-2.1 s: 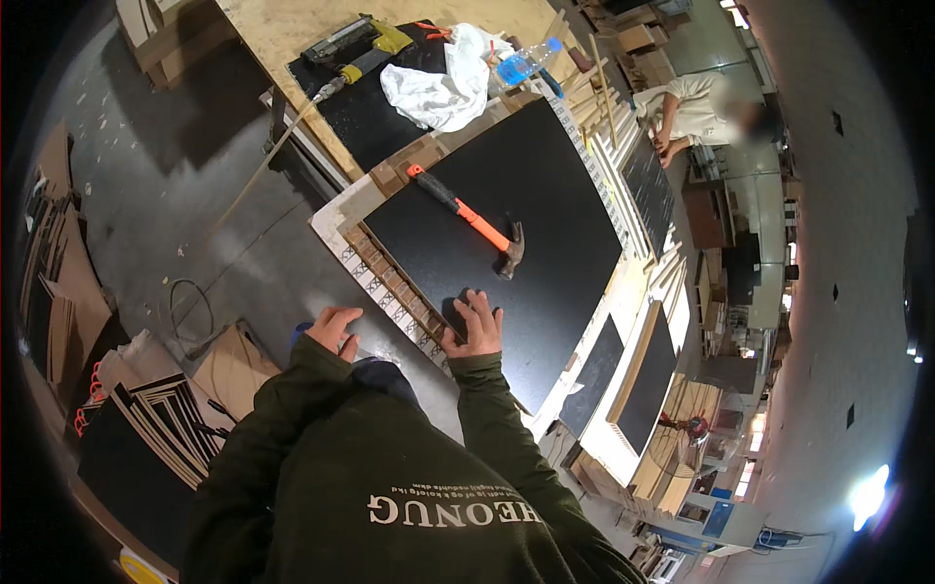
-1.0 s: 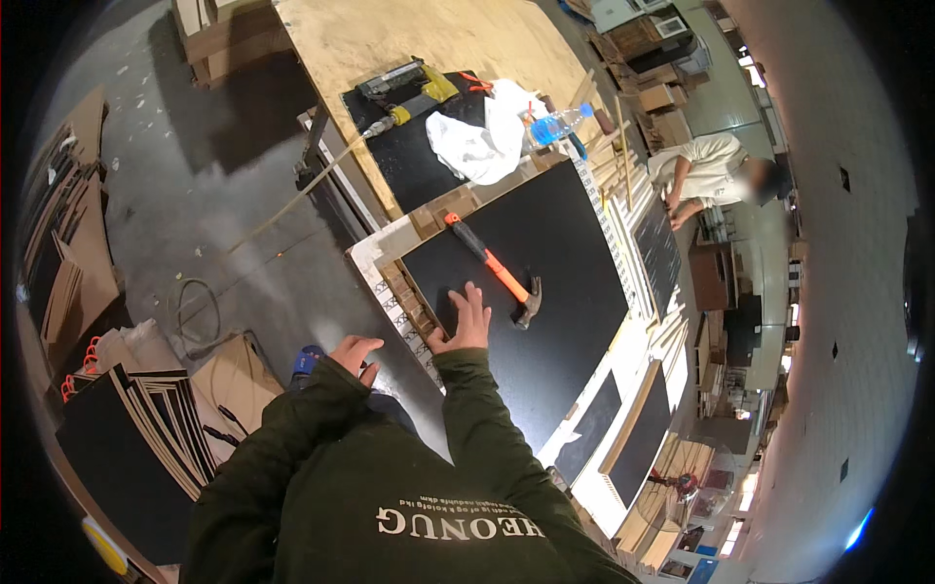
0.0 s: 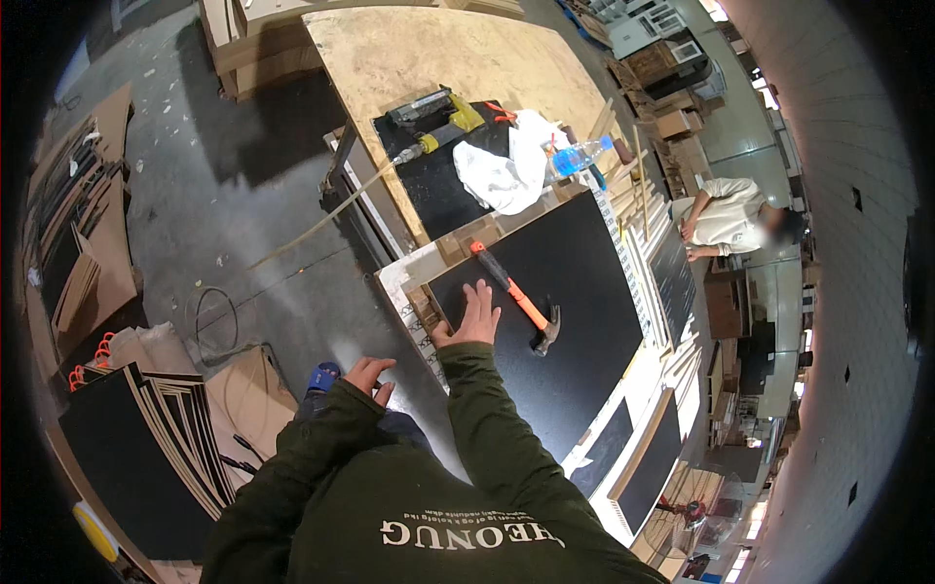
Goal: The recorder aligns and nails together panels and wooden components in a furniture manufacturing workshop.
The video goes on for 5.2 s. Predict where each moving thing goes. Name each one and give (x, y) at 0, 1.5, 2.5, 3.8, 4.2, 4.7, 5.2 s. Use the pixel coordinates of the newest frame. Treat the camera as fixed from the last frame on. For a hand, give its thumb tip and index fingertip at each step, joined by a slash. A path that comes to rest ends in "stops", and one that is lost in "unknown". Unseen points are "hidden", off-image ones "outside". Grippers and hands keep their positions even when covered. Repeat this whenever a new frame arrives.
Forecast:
claw hammer with orange and black handle: (519, 296) (519, 296) (470, 262) (592, 453) (602, 460) stops
yellow pneumatic nail gun: (438, 120) (438, 120) (438, 120) (438, 120) (416, 127) (480, 144) (500, 163)
left hand: (390, 389)/(391, 365) (398, 336)/(402, 308) (446, 286)/(455, 277) (478, 316)/(499, 312) (407, 172)/(403, 140) (428, 192)/(430, 163) (444, 230)/(466, 184)
right hand: (449, 327)/(470, 289) (446, 365)/(488, 334) (489, 346)/(534, 344) (590, 467)/(605, 470) (542, 396)/(559, 390) (469, 183)/(466, 187) (478, 196)/(468, 194)

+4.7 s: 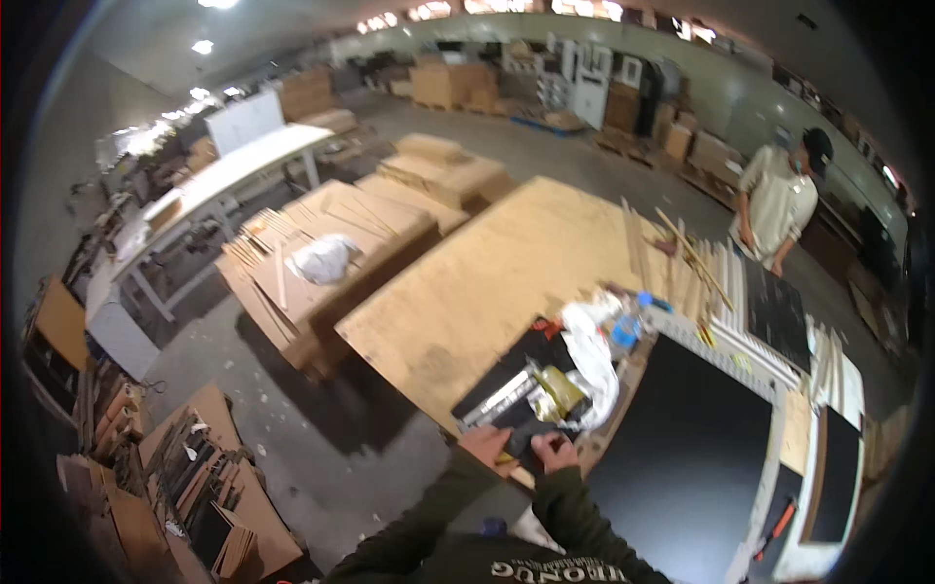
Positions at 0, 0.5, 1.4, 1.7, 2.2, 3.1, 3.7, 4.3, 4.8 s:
yellow pneumatic nail gun: (529, 407) (551, 422) (621, 480) (622, 480) (635, 440) (633, 314) (636, 315) (642, 321) (643, 321)
left hand: (512, 458)/(503, 433) (537, 489)/(535, 449) (458, 480)/(481, 453) (523, 430)/(533, 438) (625, 455)/(624, 431) (647, 314)/(639, 319) (649, 316)/(640, 319) (656, 322)/(647, 323) (657, 322)/(649, 321)
right hand: (538, 441)/(539, 440) (550, 449)/(544, 444) (638, 499)/(617, 505) (607, 501)/(599, 503) (660, 484)/(656, 463) (686, 418)/(683, 418) stops

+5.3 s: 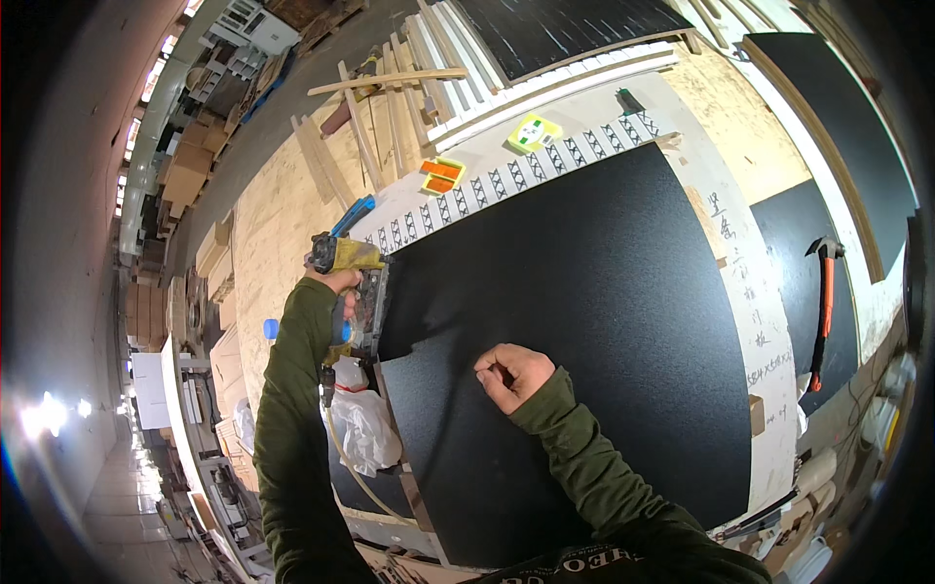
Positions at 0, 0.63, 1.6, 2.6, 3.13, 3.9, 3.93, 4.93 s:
yellow pneumatic nail gun: (356, 279) (360, 279) (370, 273) (384, 263) (398, 256) (400, 246) (401, 244) (414, 240)
left hand: (358, 273)/(357, 275) (358, 275)/(356, 279) (370, 269)/(366, 273) (381, 259)/(376, 262) (402, 254)/(392, 256) (405, 242)/(399, 240) (407, 240)/(401, 239) (418, 236)/(413, 233)

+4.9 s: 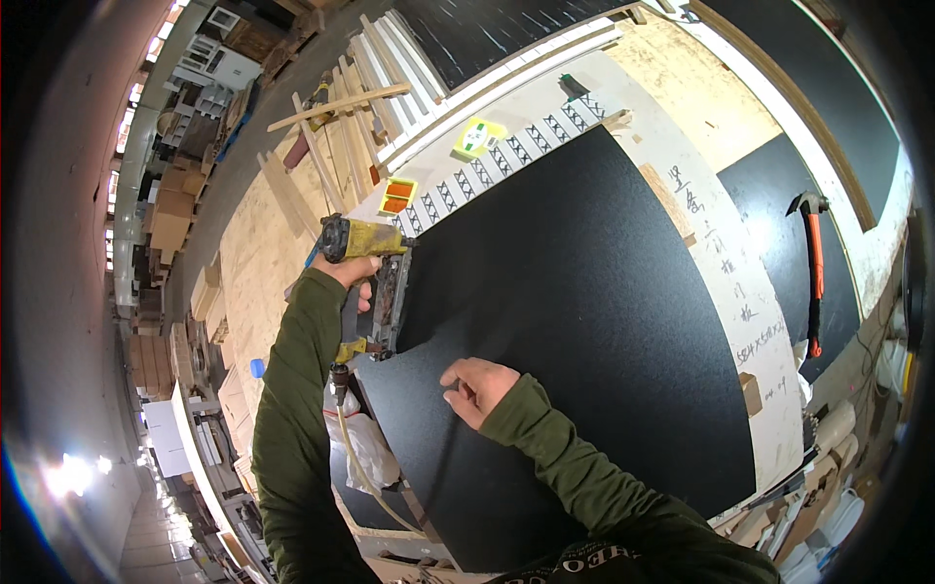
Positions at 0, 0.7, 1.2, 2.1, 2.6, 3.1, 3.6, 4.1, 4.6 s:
yellow pneumatic nail gun: (373, 266) (387, 259) (372, 265) (402, 247) (404, 247) (414, 236) (416, 232) (406, 260) (483, 339)
left hand: (374, 262)/(372, 259) (390, 254)/(387, 253) (376, 257)/(374, 245) (411, 242)/(407, 239) (413, 243)/(405, 241) (423, 232)/(418, 225) (427, 226)/(422, 221) (414, 261)/(417, 264) (414, 369)/(396, 340)
right hand: (454, 394)/(451, 381) (452, 396)/(450, 381) (452, 393)/(449, 380) (454, 393)/(451, 378) (453, 395)/(451, 378) (449, 396)/(448, 379) (449, 397)/(448, 379) (453, 389)/(447, 361) (487, 352)/(482, 350)

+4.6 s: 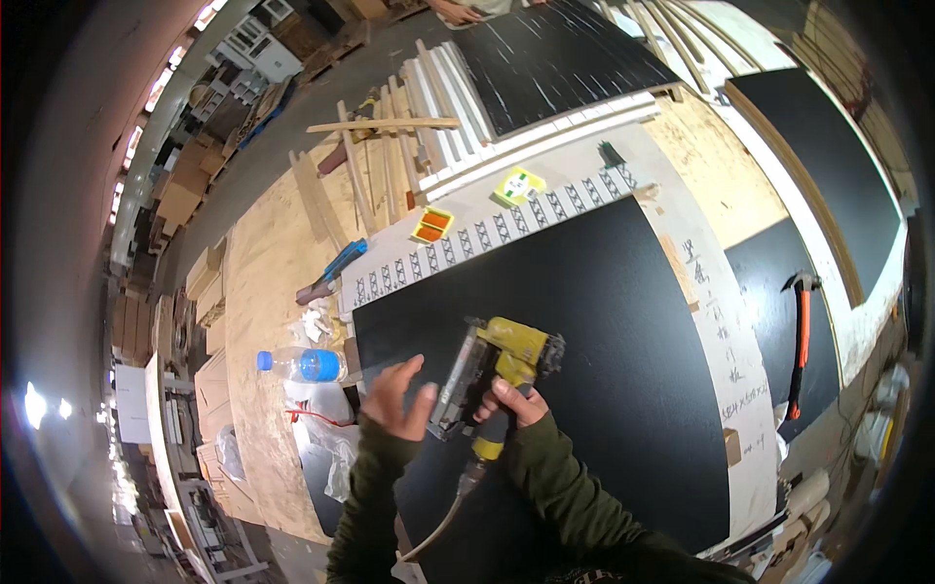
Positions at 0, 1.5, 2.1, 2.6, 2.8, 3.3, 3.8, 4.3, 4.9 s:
yellow pneumatic nail gun: (497, 372) (536, 362) (545, 356) (543, 358) (541, 357) (533, 353) (520, 350) (515, 351) (513, 356)
small yellow box of orange nail strips: (431, 226) (416, 227) (423, 210) (425, 215) (426, 215) (408, 211) (628, 164) (688, 228) (688, 228)
left hand: (427, 390)/(414, 361) (434, 241)/(402, 225) (441, 225)/(411, 201) (439, 232)/(418, 213) (438, 229)/(415, 208) (422, 218)/(410, 213) (620, 195)/(609, 155) (644, 219)/(646, 175) (652, 209)/(654, 199)
right hand: (500, 384)/(493, 382) (559, 383)/(540, 390) (563, 377)/(543, 382) (561, 376)/(544, 383) (559, 376)/(542, 383) (536, 370)/(522, 376) (514, 361)/(509, 371) (496, 355)/(494, 369) (490, 357)/(487, 369)

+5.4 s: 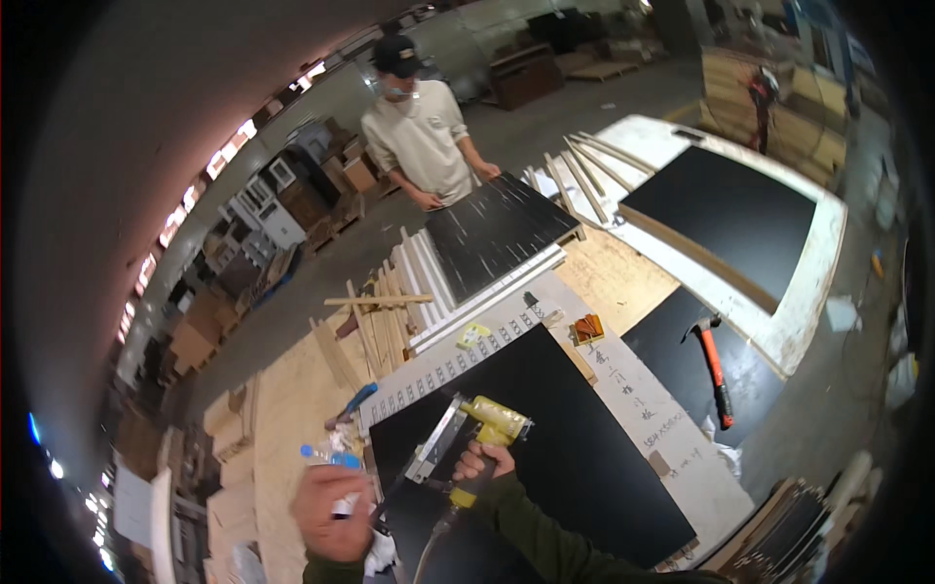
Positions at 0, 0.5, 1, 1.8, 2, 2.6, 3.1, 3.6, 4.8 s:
yellow pneumatic nail gun: (475, 435) (449, 582) outside outside outside outside outside outside outside
orange strip of nails: (466, 455) outside outside outside outside outside outside outside outside
left hand: (363, 487)/(361, 483) outside outside unknown
right hand: (488, 446)/(483, 454) outside outside outside outside outside outside outside outside

